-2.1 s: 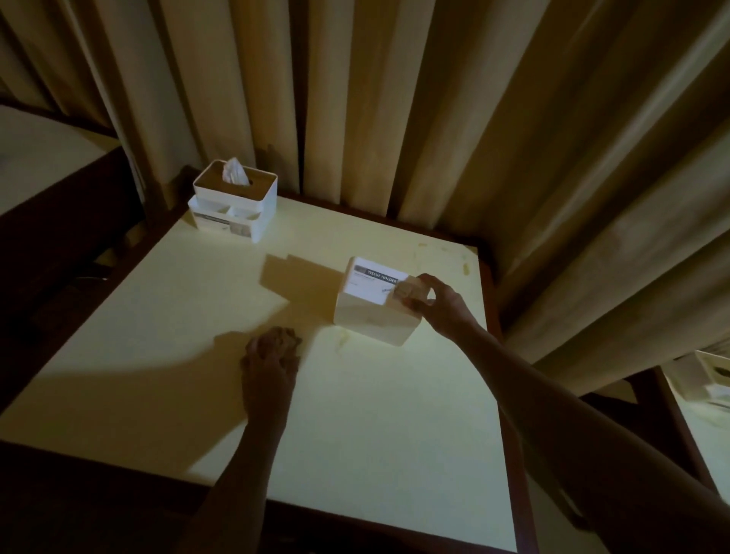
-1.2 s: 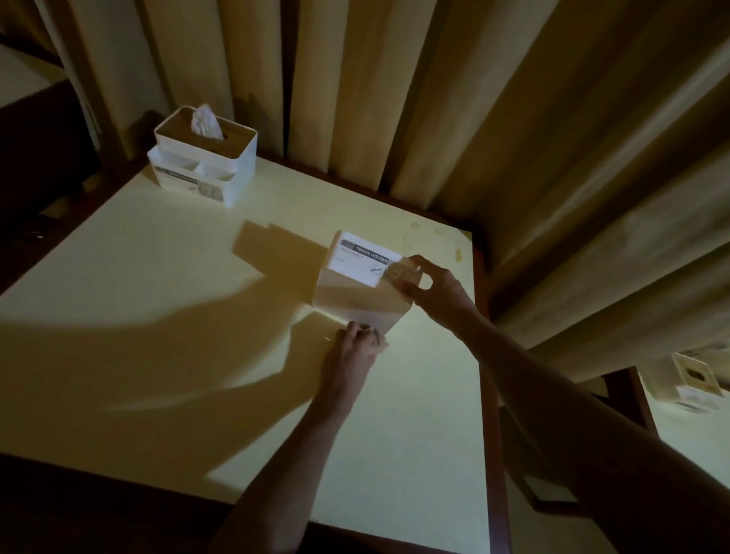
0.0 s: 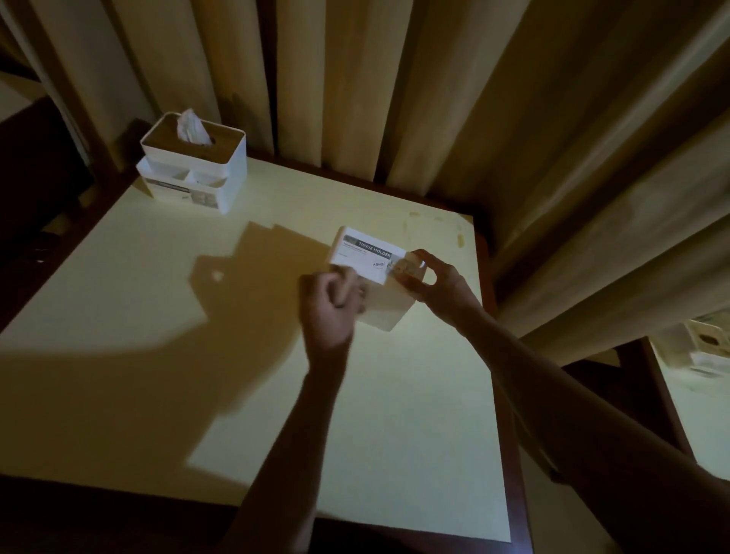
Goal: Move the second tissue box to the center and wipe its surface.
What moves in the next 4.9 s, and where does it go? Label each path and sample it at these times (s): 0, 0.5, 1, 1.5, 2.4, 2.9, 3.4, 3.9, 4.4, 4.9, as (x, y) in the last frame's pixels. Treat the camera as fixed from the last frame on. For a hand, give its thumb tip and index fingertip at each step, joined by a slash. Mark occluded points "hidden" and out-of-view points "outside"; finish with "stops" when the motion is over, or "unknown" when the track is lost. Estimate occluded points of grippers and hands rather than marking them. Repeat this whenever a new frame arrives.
white tissue box with wooden lid: (376, 274) (369, 276) (363, 302) (347, 335) (352, 340) (357, 338) (359, 339) (354, 336) (332, 316) (280, 291)
crumpled beige wiping cloth: (343, 288) (355, 315) (228, 333) (228, 333) (228, 333) (228, 333) (228, 333) (228, 333) (226, 310) (272, 195)
white tissue: hidden hidden hidden (351, 315) (351, 315) (356, 314) (361, 316) (280, 271) stops
left hand: (354, 286)/(343, 289) (366, 316)/(360, 313) (298, 294)/(287, 287) (296, 367)/(288, 351) (328, 304)/(355, 307) (361, 317)/(359, 321) (364, 299)/(368, 303) (242, 298)/(250, 290) (233, 301)/(222, 308) (277, 182)/(272, 176)
right hand: (398, 270)/(404, 267) (396, 278)/(401, 271) (392, 329)/(400, 304) (365, 386)/(406, 326) (392, 332)/(404, 304) (396, 325)/(403, 302) (397, 333)/(407, 303) (386, 339)/(408, 303) (365, 320)/(389, 290) (315, 293)/(336, 258)

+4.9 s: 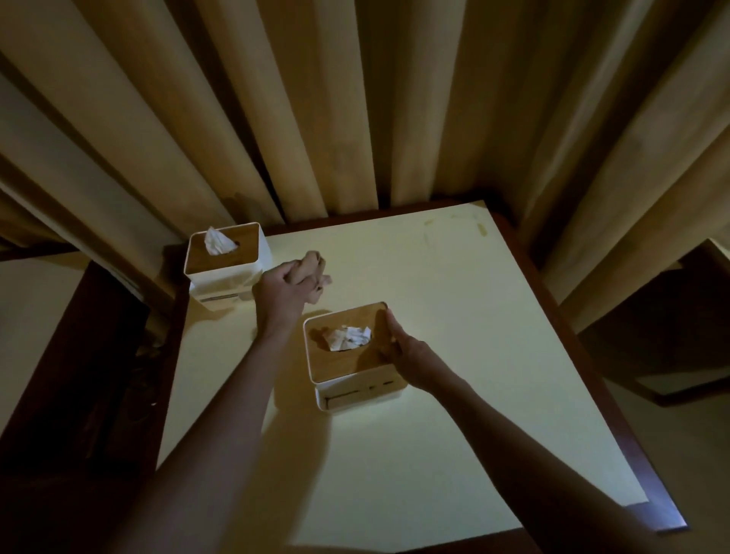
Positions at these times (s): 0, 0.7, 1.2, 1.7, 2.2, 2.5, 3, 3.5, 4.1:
white tissue box with wooden lid: (355, 355) (364, 325) stops
crumpled beige wiping cloth: (310, 274) (399, 254) (407, 280) (467, 263) (402, 259) (434, 244) (410, 230) (418, 275) (459, 339)
left hand: (318, 272)/(313, 269) (427, 253)/(416, 243) (425, 286)/(427, 263) (496, 266)/(500, 245) (440, 253)/(418, 242) (468, 244)/(461, 226) (442, 234)/(431, 237) (445, 268)/(443, 258) (478, 326)/(469, 291)
right hand: (384, 344)/(387, 306) (522, 295)/(529, 266) (531, 296)/(535, 275) (547, 293)/(547, 274) (536, 296)/(539, 275) (533, 295)/(538, 275) (533, 293)/(538, 273) (530, 297)/(533, 276) (519, 304)/(517, 283)

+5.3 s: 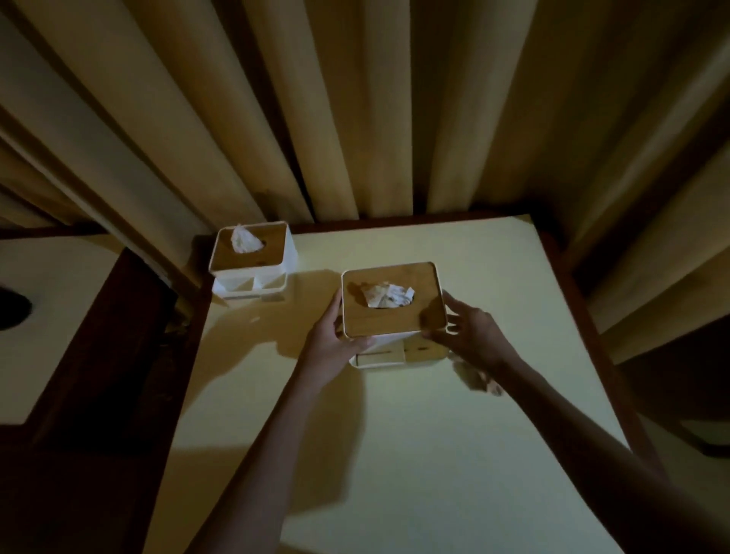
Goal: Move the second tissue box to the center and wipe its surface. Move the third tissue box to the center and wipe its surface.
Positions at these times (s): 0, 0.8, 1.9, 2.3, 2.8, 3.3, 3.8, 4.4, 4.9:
white tissue box with wooden lid: (395, 312) (508, 220) (503, 226) stops
crumpled beige wiping cloth: (481, 376) (481, 376) (482, 356) (483, 363) (469, 367) (473, 348) (608, 394) outside outside
left hand: (380, 341)/(346, 289) (504, 231)/(477, 201) (513, 369)/(513, 335) (507, 371)/(504, 344) (520, 366)/(509, 360) (499, 366)/(520, 343) (661, 439)/(705, 431) outside outside
right hand: (426, 335)/(443, 290) (528, 233)/(529, 215) (568, 379)/(564, 342) (556, 379)/(562, 340) (562, 376)/(558, 343) (618, 393)/(609, 345) outside outside outside

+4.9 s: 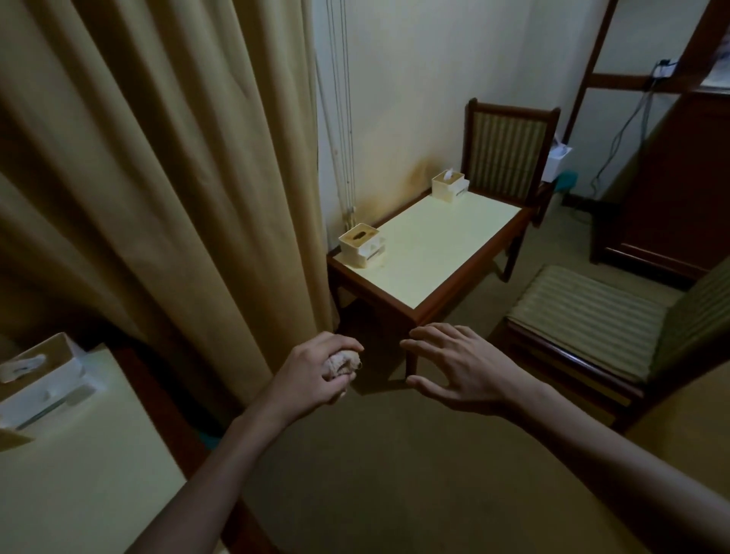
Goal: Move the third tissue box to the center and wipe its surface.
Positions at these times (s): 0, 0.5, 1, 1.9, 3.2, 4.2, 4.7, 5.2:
crumpled beige wiping cloth: (341, 364) (383, 267) (415, 213) (433, 163) (417, 155) (406, 271) stops
left hand: (355, 377)/(363, 349) (394, 274)/(397, 257) (423, 221)/(426, 205) (442, 168)/(437, 158) (424, 156)/(414, 149) (414, 264)/(403, 265) (376, 239)/(365, 240) (376, 234)/(370, 235)
right hand: (406, 376)/(397, 337) (438, 255)/(425, 242) (466, 202)/(451, 198) (469, 160)/(455, 160) (446, 136)/(429, 144) (431, 246)/(420, 244) (392, 229)/(386, 223) (383, 228)/(380, 228)

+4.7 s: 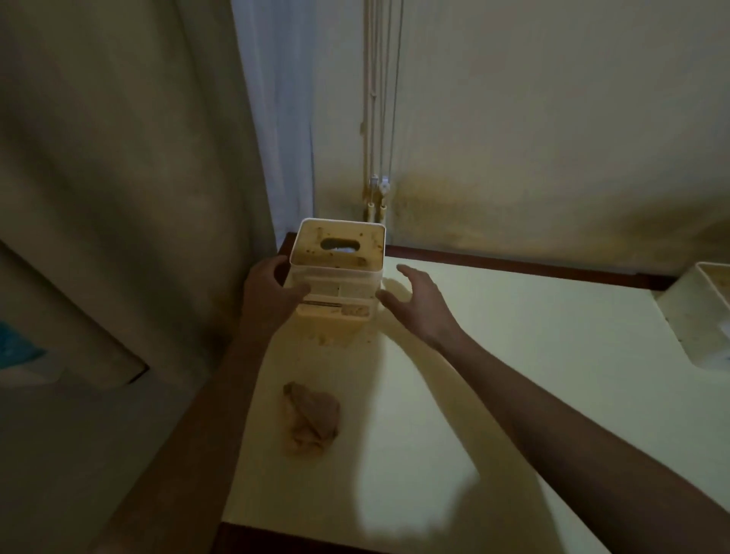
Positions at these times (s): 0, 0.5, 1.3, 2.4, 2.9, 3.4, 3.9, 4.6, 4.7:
crumpled beige wiping cloth: (311, 416) (311, 416) (311, 416) (311, 416) (318, 413) (325, 418) (393, 406) (485, 341) (482, 341)
stained white tissue box with wooden lid: (336, 268) (341, 270) (521, 366) (524, 399) (520, 397) (521, 396) (525, 400) (514, 398) (511, 399)
left hand: (313, 280)/(297, 262) (326, 269)/(320, 262) (535, 385)/(508, 353) (503, 428)/(460, 378) (342, 434)/(313, 395) (353, 432)/(323, 394) (406, 406)/(396, 376) (499, 348)/(495, 324) (497, 348)/(484, 313)
right hand: (377, 293)/(398, 266) (376, 272)/(382, 267) (603, 397)/(602, 378) (607, 432)/(621, 403) (545, 415)/(573, 337) (553, 421)/(562, 343) (565, 440)/(573, 342) (552, 434)/(574, 340) (551, 434)/(572, 339)

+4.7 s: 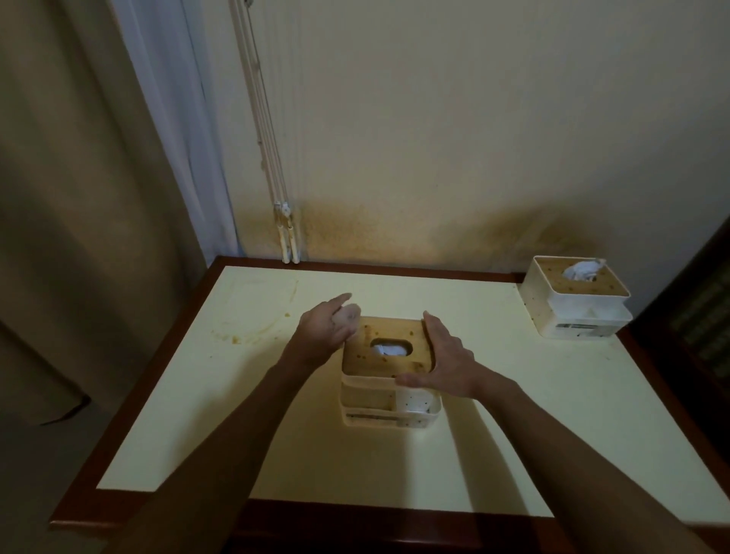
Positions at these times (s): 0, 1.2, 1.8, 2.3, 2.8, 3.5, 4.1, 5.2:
crumpled beige wiping cloth: (347, 316) (356, 352) (350, 356) (353, 326) (370, 308) (385, 355) (373, 299) (395, 328)
stained white tissue box with wooden lid: (389, 370) (389, 367) (390, 365) (394, 357) (399, 355) (398, 362) (394, 342) (432, 359)
left hand: (354, 319)/(349, 295) (365, 357)/(381, 349) (359, 362)/(369, 354) (362, 341)/(363, 330) (377, 309)/(381, 297) (389, 391)/(394, 376) (380, 297)/(380, 287) (405, 326)/(407, 317)
right hand: (395, 381)/(421, 312) (395, 382)/(418, 311) (395, 377)/(419, 308) (406, 367)/(441, 325) (436, 379)/(430, 317) (432, 387)/(421, 321) (421, 369)/(423, 315) (452, 360)/(451, 322)

